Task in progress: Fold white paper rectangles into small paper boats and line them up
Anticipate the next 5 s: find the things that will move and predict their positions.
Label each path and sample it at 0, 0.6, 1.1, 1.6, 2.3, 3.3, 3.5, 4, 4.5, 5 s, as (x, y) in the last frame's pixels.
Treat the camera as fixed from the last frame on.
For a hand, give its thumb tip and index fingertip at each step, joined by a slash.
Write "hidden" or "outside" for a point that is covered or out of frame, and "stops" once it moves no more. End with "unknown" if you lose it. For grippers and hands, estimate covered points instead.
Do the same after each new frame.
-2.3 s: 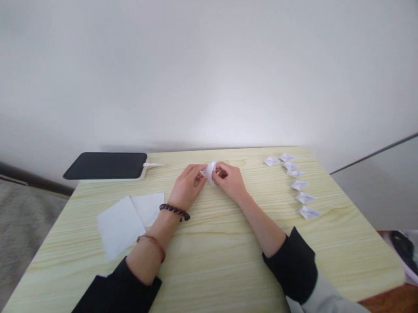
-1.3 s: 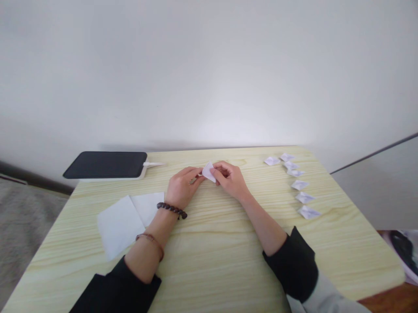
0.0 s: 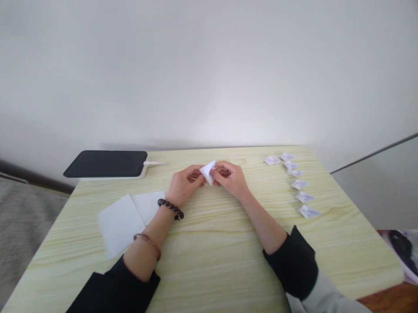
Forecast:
left hand: (208, 175)/(208, 169) (206, 167)/(207, 167) (206, 168)/(206, 167) (205, 169)/(204, 166) (205, 168)/(204, 166) (210, 173)/(208, 171) (211, 175)/(209, 171) (211, 177)/(208, 181) stops

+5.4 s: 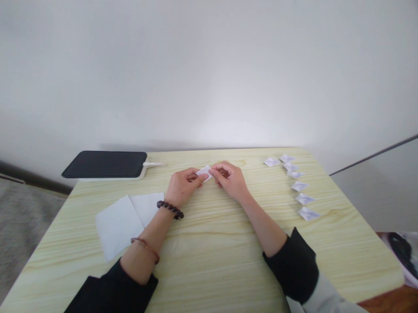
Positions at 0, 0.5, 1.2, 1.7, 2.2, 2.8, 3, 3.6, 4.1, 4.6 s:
left hand: (209, 175)/(207, 175) (202, 168)/(201, 171) (206, 172)/(205, 174) (206, 171)/(206, 172) (207, 173)/(206, 174) (203, 169)/(204, 174) (203, 170)/(205, 174) (205, 181)/(209, 173) (207, 179)/(206, 173) (202, 176)/(204, 174)
right hand: (210, 171)/(210, 173) (206, 176)/(206, 178) (211, 171)/(211, 176) (212, 169)/(213, 176) (210, 171)/(209, 178) (207, 175)/(208, 182) (207, 176)/(210, 183) (212, 172)/(212, 172) (214, 176)/(207, 172) (210, 175)/(207, 174)

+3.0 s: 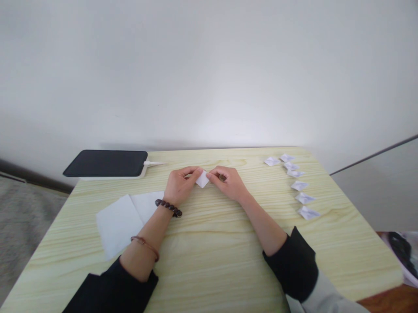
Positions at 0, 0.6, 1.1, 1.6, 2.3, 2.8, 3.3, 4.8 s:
left hand: (204, 169)/(205, 173) (205, 180)/(210, 172) (207, 178)/(206, 173) (203, 175)/(204, 173) (200, 173)/(202, 171) (201, 173)/(203, 172) stops
right hand: (207, 175)/(210, 183) (212, 171)/(212, 172) (214, 175)/(207, 172) (210, 174)/(207, 174) (209, 171)/(210, 175) (209, 171)/(214, 177) (209, 171)/(214, 177) (207, 174)/(209, 175)

